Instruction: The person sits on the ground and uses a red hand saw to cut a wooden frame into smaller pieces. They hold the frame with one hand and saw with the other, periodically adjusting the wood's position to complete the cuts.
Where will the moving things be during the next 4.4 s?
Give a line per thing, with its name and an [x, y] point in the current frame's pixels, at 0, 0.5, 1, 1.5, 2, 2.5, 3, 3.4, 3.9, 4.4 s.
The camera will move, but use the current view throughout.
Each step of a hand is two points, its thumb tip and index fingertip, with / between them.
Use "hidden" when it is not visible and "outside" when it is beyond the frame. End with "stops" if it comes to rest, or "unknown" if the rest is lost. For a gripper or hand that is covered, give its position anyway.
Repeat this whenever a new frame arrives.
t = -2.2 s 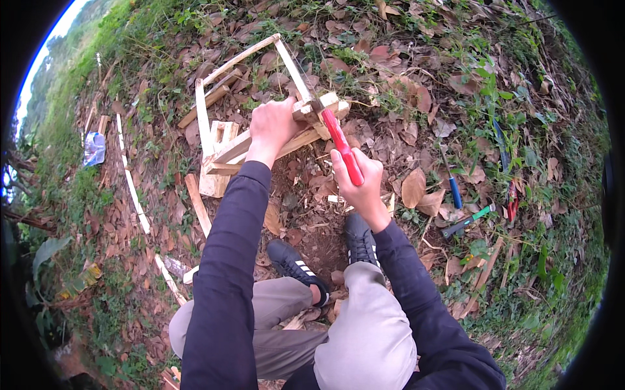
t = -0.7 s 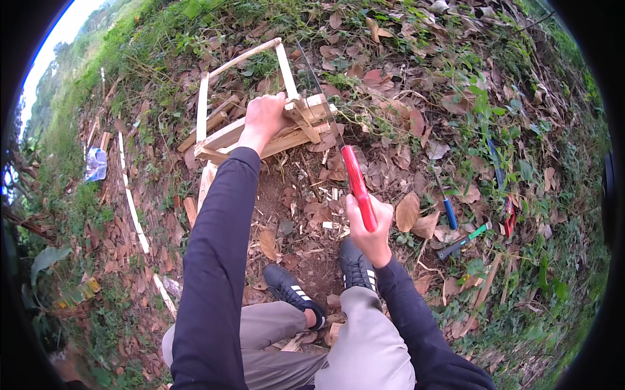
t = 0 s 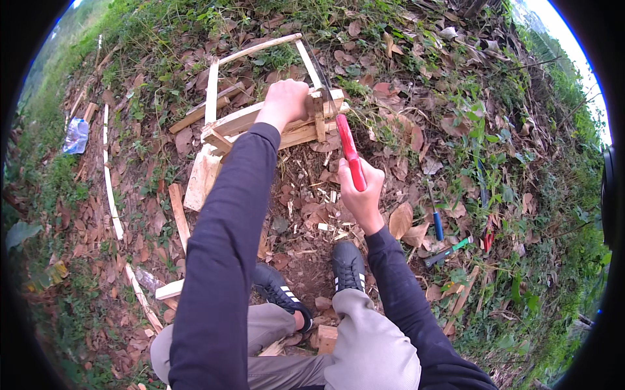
red-handled hand saw: [341, 121] [345, 104] [395, 239] [393, 155] [357, 132] [349, 118] [349, 115] [347, 114] [347, 114] [372, 186]
slatted wooden frame: [273, 109] [271, 109] [277, 114] [283, 115] [280, 116] [279, 115] [276, 118] [274, 119] [279, 115] [284, 117]
left hand: [305, 114]/[297, 98] [310, 118]/[289, 100] [305, 103]/[275, 88] [316, 124]/[286, 108] [310, 122]/[287, 106] [313, 124]/[287, 108] [308, 122]/[287, 106] [310, 122]/[286, 105] stops
right hand: [343, 161]/[344, 171] [347, 136]/[353, 151] [401, 286]/[402, 279] [388, 212]/[389, 214] [358, 172]/[358, 179] [352, 155]/[354, 164] [353, 149]/[354, 158] [351, 150]/[353, 157] [348, 150]/[352, 160] [369, 229]/[370, 231]

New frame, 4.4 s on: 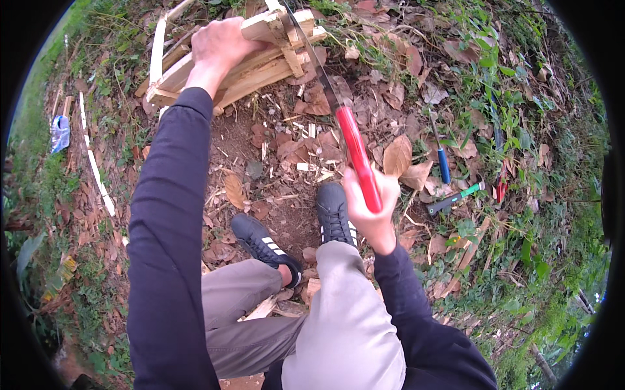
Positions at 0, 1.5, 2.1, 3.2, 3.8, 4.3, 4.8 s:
red-handled hand saw: [344, 115] [321, 52] [308, 42] [328, 87] [418, 219] [443, 222] [440, 191]
slatted wooden frame: [234, 51] [230, 51] [229, 52] [228, 49] [228, 60] [210, 82] [219, 87]
left hand: [269, 44]/[238, 32] [261, 44]/[229, 35] [263, 45]/[232, 34] [272, 46]/[239, 36] [263, 83]/[267, 65] [211, 84]/[199, 60] [184, 83]/[180, 63]
right hand: [344, 173]/[345, 175] [330, 110]/[330, 118] [319, 94]/[319, 97] [337, 144]/[342, 158] [413, 279]/[409, 287] [432, 275]/[425, 280] [421, 246]/[419, 249]

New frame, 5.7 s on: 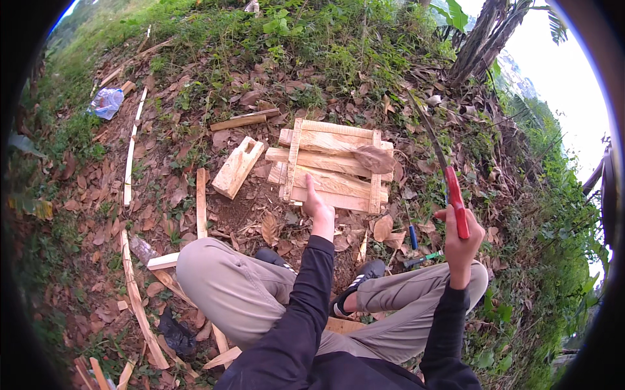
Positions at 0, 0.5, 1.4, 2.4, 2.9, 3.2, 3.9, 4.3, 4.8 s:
red-handled hand saw: [448, 174] [427, 181] [335, 235] [330, 233] [401, 237] [426, 249] [393, 205] stops
slatted wooden frame: [332, 166] [333, 169] [322, 184] [319, 180] [319, 180] [320, 180] [321, 172] stops
left hand: [307, 173]/[312, 185] [305, 146]/[308, 144] [341, 158]/[327, 150] [328, 164]/[314, 134] [336, 158]/[324, 139] [330, 147]/[320, 139] [336, 138]/[321, 134] [338, 138]/[326, 134] [339, 140]/[329, 135]
right hand: [452, 208]/[446, 211] [407, 199]/[412, 203] [328, 218]/[334, 230] [325, 218]/[326, 229] [399, 259]/[393, 268] [415, 288]/[413, 298] [387, 236]/[386, 242] [387, 230]/[387, 242] [392, 232]/[393, 248]

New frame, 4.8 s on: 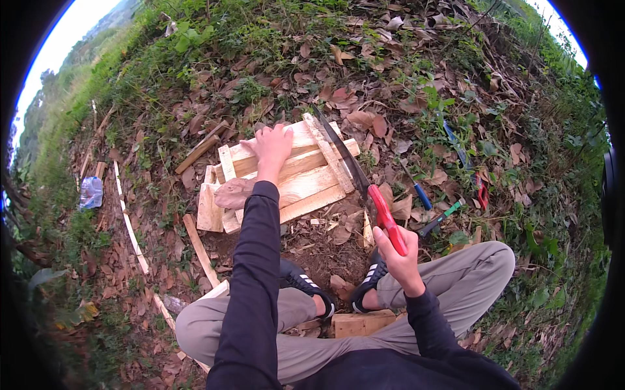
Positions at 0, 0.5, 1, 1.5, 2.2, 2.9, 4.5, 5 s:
red-handled hand saw: [369, 191] [366, 187] [371, 204] [359, 194] [358, 175] [359, 172] [377, 205] [354, 164]
left hand: [291, 130]/[281, 127] [290, 128]/[278, 125] [287, 124]/[278, 123] [289, 124]/[282, 124] stops
right hand: [376, 233]/[384, 249] [374, 228]/[377, 240] [376, 243]/[378, 253] [365, 247]/[369, 257] [368, 233]/[371, 243] [371, 226]/[376, 237] [383, 244]/[387, 254] [364, 215]/[368, 223]

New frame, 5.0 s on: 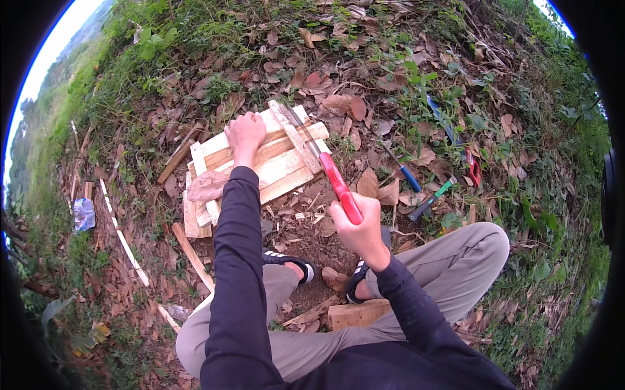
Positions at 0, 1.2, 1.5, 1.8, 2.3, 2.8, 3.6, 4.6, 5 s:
red-handled hand saw: [325, 161] [326, 172] [319, 150] [322, 158] [307, 128] [330, 174] [336, 178] [345, 204] [349, 200]
slatted wooden frame: [260, 162] [252, 164] [261, 160] [255, 158] [223, 140] [253, 160] [258, 160] stops
left hand: [258, 115]/[254, 119] [255, 116]/[250, 120] [254, 113]/[250, 117] [255, 115]/[249, 118] [236, 108]/[232, 111] [255, 119]/[247, 120] [259, 116]/[253, 118] stops
right hand: [341, 215]/[347, 223] [345, 227]/[352, 238] [330, 201]/[337, 211] [333, 204]/[340, 215] [303, 153]/[312, 155] [331, 217]/[338, 229] [347, 222]/[351, 232] [353, 247]/[355, 254] [356, 245]/[358, 251]

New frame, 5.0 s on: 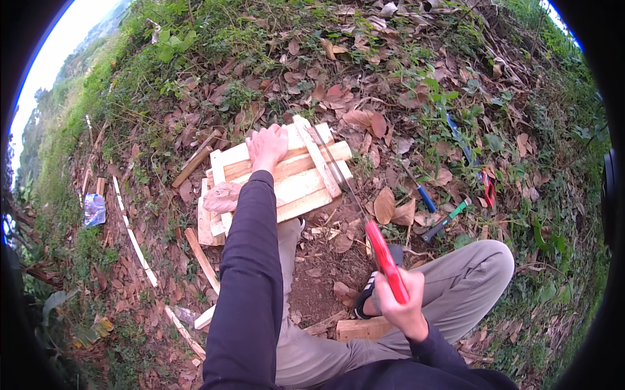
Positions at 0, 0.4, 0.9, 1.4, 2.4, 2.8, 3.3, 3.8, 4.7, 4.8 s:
red-handled hand saw: [369, 223] [359, 217] [351, 210] [359, 207] [355, 198] [354, 200] [350, 188] [366, 227] stops
right hand: [373, 267]/[374, 274] [367, 260]/[370, 268] [355, 263]/[361, 271] [356, 268]/[377, 279] [362, 248]/[369, 262] [357, 252]/[367, 266] [356, 245]/[364, 259] [369, 272]/[377, 285] [372, 279]/[374, 289] [367, 276]/[371, 286]

